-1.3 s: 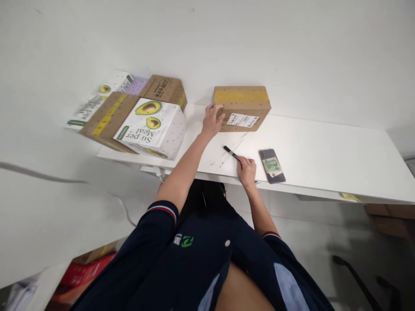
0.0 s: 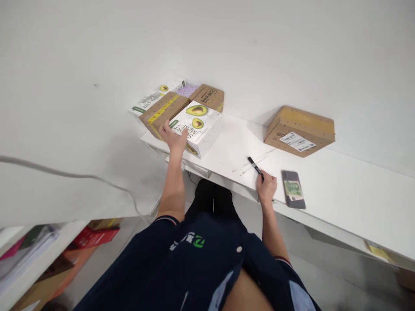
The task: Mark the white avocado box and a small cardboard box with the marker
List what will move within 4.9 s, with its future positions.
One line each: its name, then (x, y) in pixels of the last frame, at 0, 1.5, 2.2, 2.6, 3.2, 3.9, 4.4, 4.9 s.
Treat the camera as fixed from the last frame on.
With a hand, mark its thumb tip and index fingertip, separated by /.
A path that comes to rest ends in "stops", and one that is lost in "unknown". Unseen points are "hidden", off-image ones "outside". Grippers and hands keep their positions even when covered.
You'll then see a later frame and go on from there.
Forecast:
white avocado box: (195, 128) (239, 146) (237, 147) (236, 149) (233, 153) (236, 152) (235, 152) (238, 156)
black marker: (255, 168) (271, 162) (277, 164) stops
left hand: (186, 131)/(170, 120) (219, 151)/(215, 142) (214, 151)/(214, 142) (211, 163)/(208, 148) (209, 170)/(205, 156) (211, 170)/(209, 161) (199, 152)/(203, 145) (208, 164)/(208, 152)
right hand: (260, 175)/(260, 170) (269, 163)/(263, 161) (264, 168)/(255, 164) (261, 170)/(253, 167) (259, 169)/(251, 171) (258, 169)/(251, 169) (269, 168)/(255, 166) (264, 170)/(256, 163)

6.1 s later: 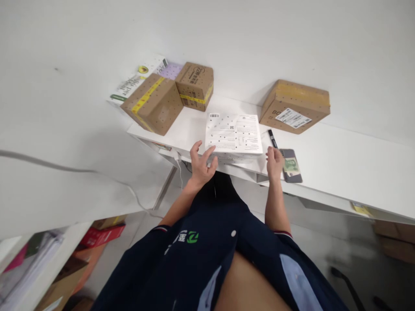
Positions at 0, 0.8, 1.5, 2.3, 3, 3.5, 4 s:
black marker: (274, 142) (304, 126) (256, 114) (253, 113) (258, 111) (266, 142) (262, 144)
left hand: (216, 158)/(214, 147) (236, 159)/(230, 145) (242, 138)/(235, 127) stops
right hand: (271, 148)/(267, 147) (290, 123)/(291, 125) (239, 113)/(243, 112) (236, 113)/(242, 117) (240, 109)/(246, 115) (267, 139)/(264, 132) (275, 153)/(288, 144)

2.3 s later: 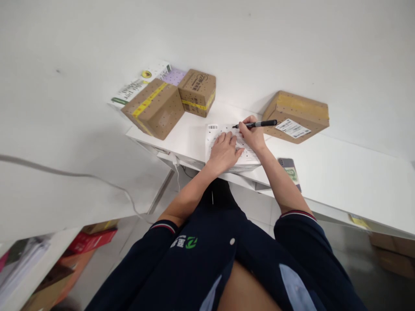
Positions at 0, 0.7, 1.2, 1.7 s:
black marker: (255, 124) (260, 123) (267, 152) (263, 154)
right hand: (238, 122)/(244, 126) (242, 118)/(248, 124) (268, 148)/(265, 141) (275, 162)/(288, 154)

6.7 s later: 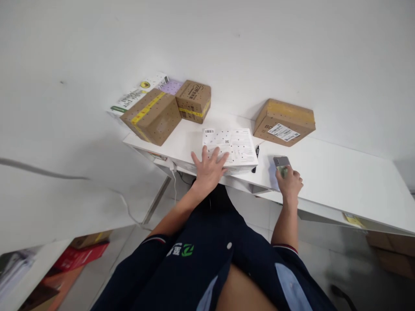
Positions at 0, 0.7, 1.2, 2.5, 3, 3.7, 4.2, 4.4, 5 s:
white avocado box: (230, 149) (240, 119) (241, 113) stops
small printed cardboard box with yellow tape: (194, 101) (194, 101) (194, 101) (213, 140) (223, 145) (223, 148) (224, 148) (225, 153) (225, 153)
left hand: (228, 167)/(228, 154) (230, 127)/(234, 117) (227, 113)/(221, 95) (218, 161)/(212, 138) (218, 165)/(206, 143) (215, 168)/(205, 149) (214, 165)/(205, 145) (216, 167)/(203, 146) (218, 171)/(212, 149)
right hand: (278, 171)/(286, 166) (251, 164)/(256, 158) (249, 165)/(252, 160) (250, 164)/(253, 160) (254, 166)/(256, 159) (239, 168)/(240, 163) (247, 165)/(244, 160) (249, 162)/(245, 162) (243, 160)/(241, 149)

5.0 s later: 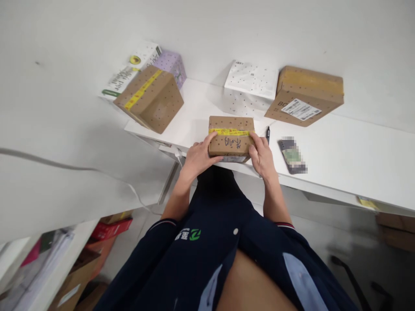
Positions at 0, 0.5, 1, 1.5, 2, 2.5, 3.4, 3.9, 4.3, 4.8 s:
black marker: (268, 136) (268, 136) (268, 136) (268, 136) (268, 136) (268, 136) (276, 137) (306, 137) (272, 134) (259, 137)
small printed cardboard box with yellow tape: (231, 138) (231, 138) (232, 138) (233, 141) (233, 140) (228, 135) (243, 135) (243, 135) (240, 135) (240, 132)
left hand: (223, 159)/(216, 134) (223, 158)/(216, 136) (216, 161)/(209, 140) (215, 150)/(215, 140) (215, 151)/(214, 140) (225, 158)/(220, 139) (239, 153)/(245, 145) (239, 154)/(239, 145) (235, 153)/(236, 147) (234, 152)/(234, 148)
right hand: (251, 146)/(248, 132) (248, 143)/(246, 134) (249, 161)/(249, 149) (255, 153)/(250, 147) (253, 153)/(251, 146) (256, 151)/(248, 149) (273, 144)/(270, 139) (306, 133)/(306, 136) (253, 124)/(255, 125) (238, 131)/(238, 129)

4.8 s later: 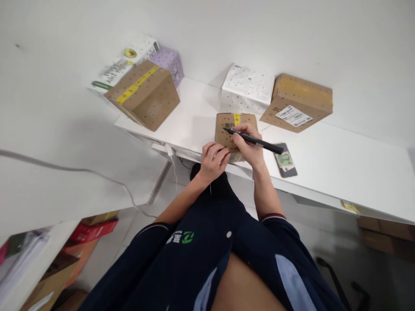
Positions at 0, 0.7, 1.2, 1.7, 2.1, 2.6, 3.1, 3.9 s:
black marker: (254, 141) (251, 137) (248, 138) (248, 138) (252, 138) (252, 133) (248, 134) (266, 138)
right hand: (233, 133)/(233, 131) (232, 132)/(234, 141) (228, 134)/(233, 142) (230, 133)/(233, 142) (233, 131)/(231, 134) (231, 135)/(231, 139) (229, 135)/(229, 139) (250, 129)/(246, 125)

